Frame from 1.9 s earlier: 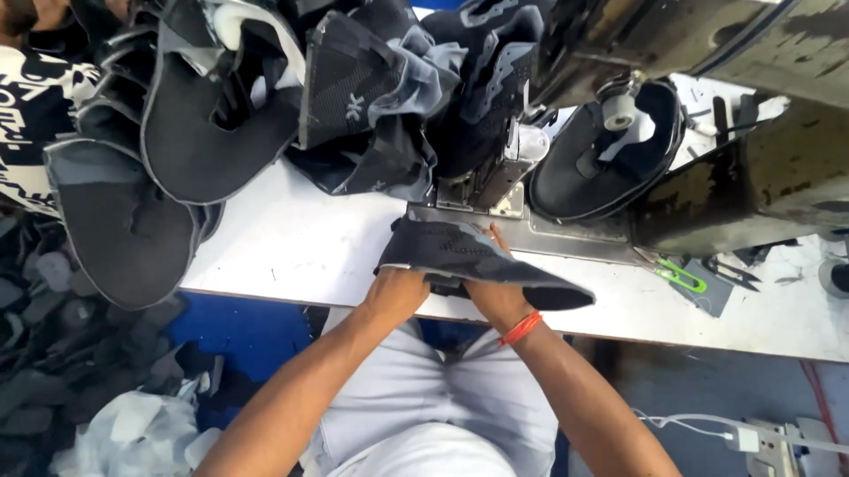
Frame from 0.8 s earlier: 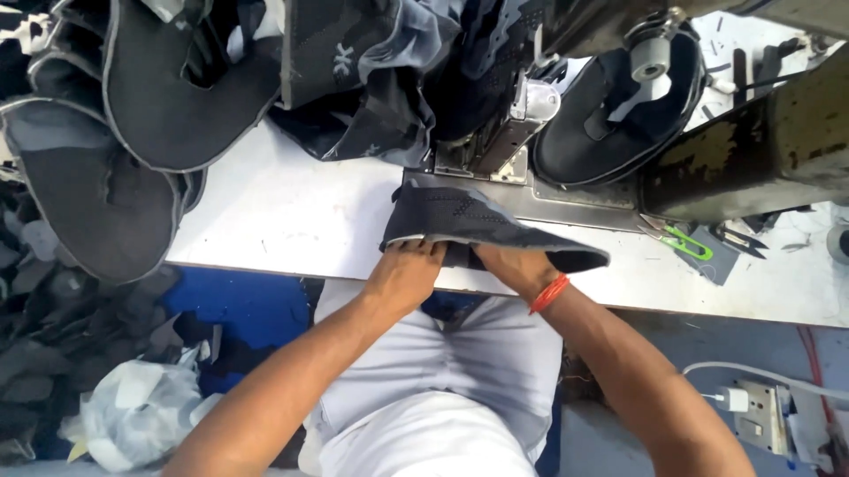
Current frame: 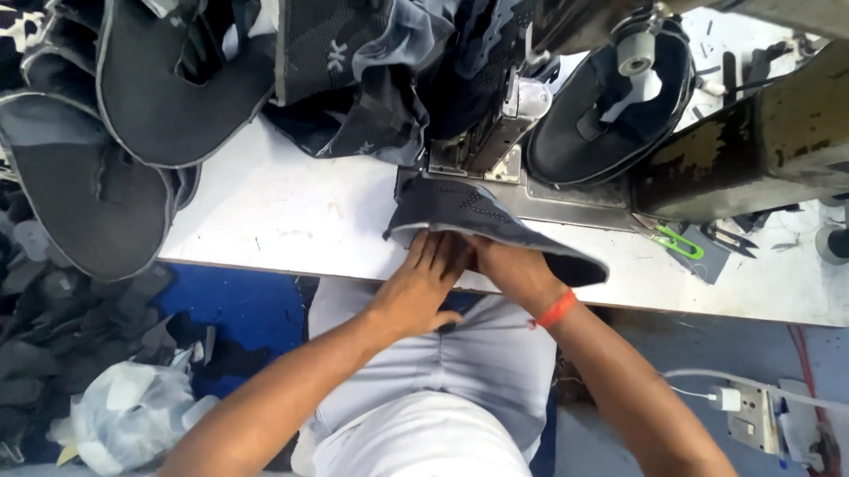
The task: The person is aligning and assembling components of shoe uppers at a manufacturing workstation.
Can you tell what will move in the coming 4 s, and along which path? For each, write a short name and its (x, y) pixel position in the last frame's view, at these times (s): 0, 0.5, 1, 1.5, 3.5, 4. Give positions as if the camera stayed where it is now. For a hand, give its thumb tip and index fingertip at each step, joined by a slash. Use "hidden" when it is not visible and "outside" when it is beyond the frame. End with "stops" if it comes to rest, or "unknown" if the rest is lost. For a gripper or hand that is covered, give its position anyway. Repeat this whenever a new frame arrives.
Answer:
black shoe upper with grey lining: (475, 220) (478, 242) (565, 233) (650, 166) (629, 114) (629, 114)
black shoe upper with grey lining: (348, 40) (348, 40) (348, 40) (348, 40) outside (394, 272)
left hand: (459, 322)/(460, 249) (444, 328)/(447, 284) (455, 323)/(459, 277) (432, 327)/(433, 292) outside (324, 307)/(366, 262)
right hand: (481, 259)/(465, 245) (435, 292)/(411, 256) (608, 237)/(609, 231) (637, 211)/(641, 195) (480, 267)/(483, 259) (479, 365)/(456, 275)

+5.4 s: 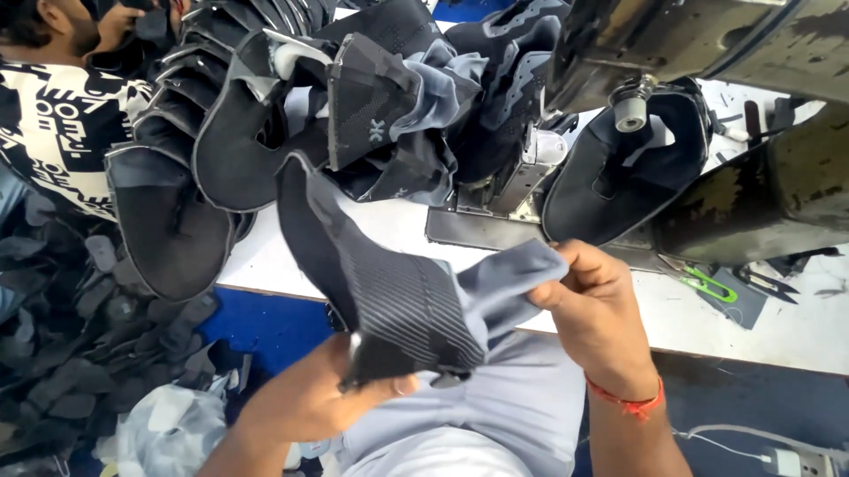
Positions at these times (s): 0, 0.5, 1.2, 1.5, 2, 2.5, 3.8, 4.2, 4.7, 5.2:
black shoe upper with grey lining: (405, 291) (392, 350) (381, 311) (433, 308) (446, 298) (424, 277) (463, 266) (487, 263) (482, 263) (484, 272)
left hand: (402, 386)/(402, 367) (409, 387)/(432, 354) (394, 412)/(431, 400) (442, 405)/(443, 384) (456, 381)/(447, 387) (389, 301)/(419, 278) (459, 285)/(469, 264) (458, 304)/(456, 297) (458, 292)/(468, 257) (474, 301)/(490, 258)
right hand: (539, 285)/(538, 280) (507, 357)/(493, 335) (528, 279)/(525, 286) (543, 229)/(517, 238) (528, 222)/(507, 234) (520, 247)/(517, 271) (464, 305)/(448, 288) (515, 294)/(508, 286) (514, 298)/(502, 275) (494, 284)/(493, 266)

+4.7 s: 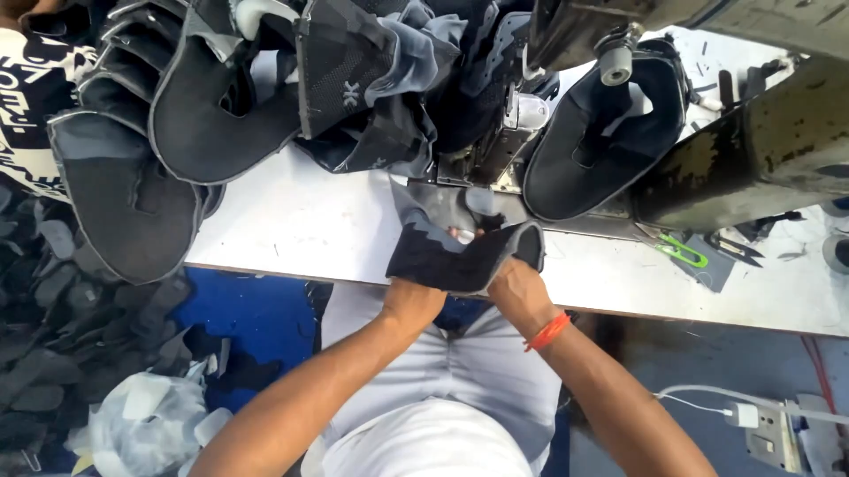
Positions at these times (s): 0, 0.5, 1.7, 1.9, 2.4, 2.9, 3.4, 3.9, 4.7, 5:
black shoe upper with grey lining: (462, 244) (463, 252) (473, 209) (467, 223) (470, 237) (459, 253) (462, 236) (481, 226) (449, 236) (455, 237)
left hand: (439, 274)/(448, 238) (455, 282)/(470, 238) (464, 277)/(449, 243) (461, 277)/(448, 246) (463, 254)/(469, 223) (469, 253)/(473, 230) (450, 274)/(457, 244) (469, 238)/(479, 219) (431, 251)/(443, 210) (464, 222)/(459, 180)
right hand: (494, 277)/(482, 255) (474, 264)/(473, 246) (451, 222)/(457, 191) (456, 244)/(449, 227) (462, 248)/(451, 222) (459, 255)/(462, 221) (471, 257)/(453, 239) (477, 285)/(473, 256) (468, 272)/(465, 256) (476, 257)/(466, 229)

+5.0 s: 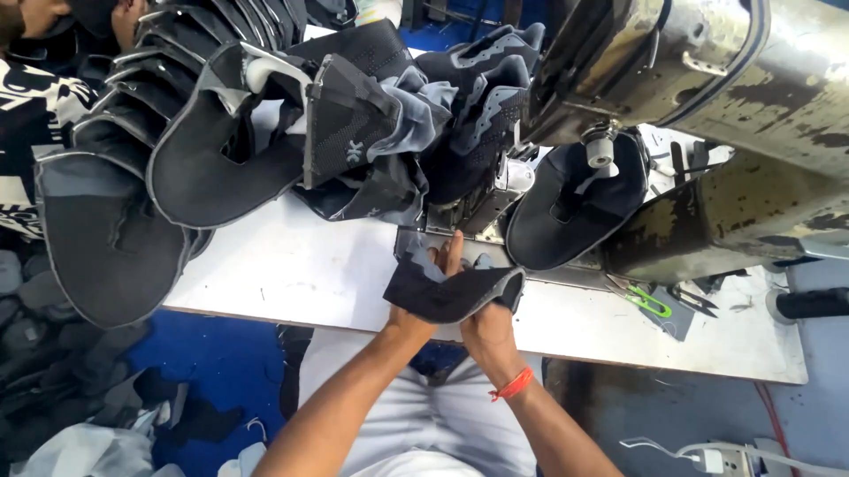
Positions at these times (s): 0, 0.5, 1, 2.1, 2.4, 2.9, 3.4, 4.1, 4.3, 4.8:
black shoe upper with grey lining: (448, 285) (451, 285) (442, 268) (476, 293) (480, 296) (419, 271) (441, 286) (429, 280) (427, 281) (425, 296)
left hand: (457, 271)/(455, 233) (453, 287)/(455, 280) (433, 282)/(437, 271) (467, 323)/(500, 290) (464, 364)/(473, 355) (423, 287)/(428, 283) (429, 309)/(456, 274) (432, 287)/(451, 267) (436, 285)/(451, 270) (421, 313)/(428, 277)
right hand: (467, 304)/(458, 277) (461, 316)/(460, 310) (466, 304)/(460, 289) (494, 324)/(490, 301) (438, 327)/(452, 279) (453, 308)/(451, 280) (471, 315)/(456, 289) (464, 312)/(457, 291) (464, 314)/(458, 293) (427, 352)/(444, 310)

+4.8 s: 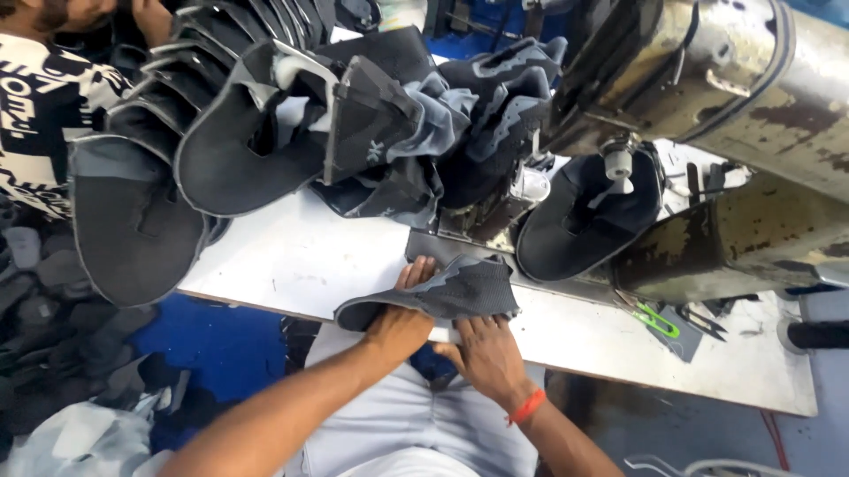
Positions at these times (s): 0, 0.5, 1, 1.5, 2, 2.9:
black shoe upper with grey lining: (438, 291) (440, 288) (436, 291) (449, 264) (469, 280) (470, 281)
left hand: (432, 309)/(442, 273) (448, 332)/(436, 273) (443, 349)/(461, 317) (457, 302)/(453, 278) (436, 311)/(443, 278) (431, 305)/(441, 258)
right hand: (436, 347)/(455, 308) (449, 326)/(453, 306) (460, 336)/(466, 318) (501, 286)/(495, 287) (474, 308)/(458, 267) (480, 311)/(464, 284)

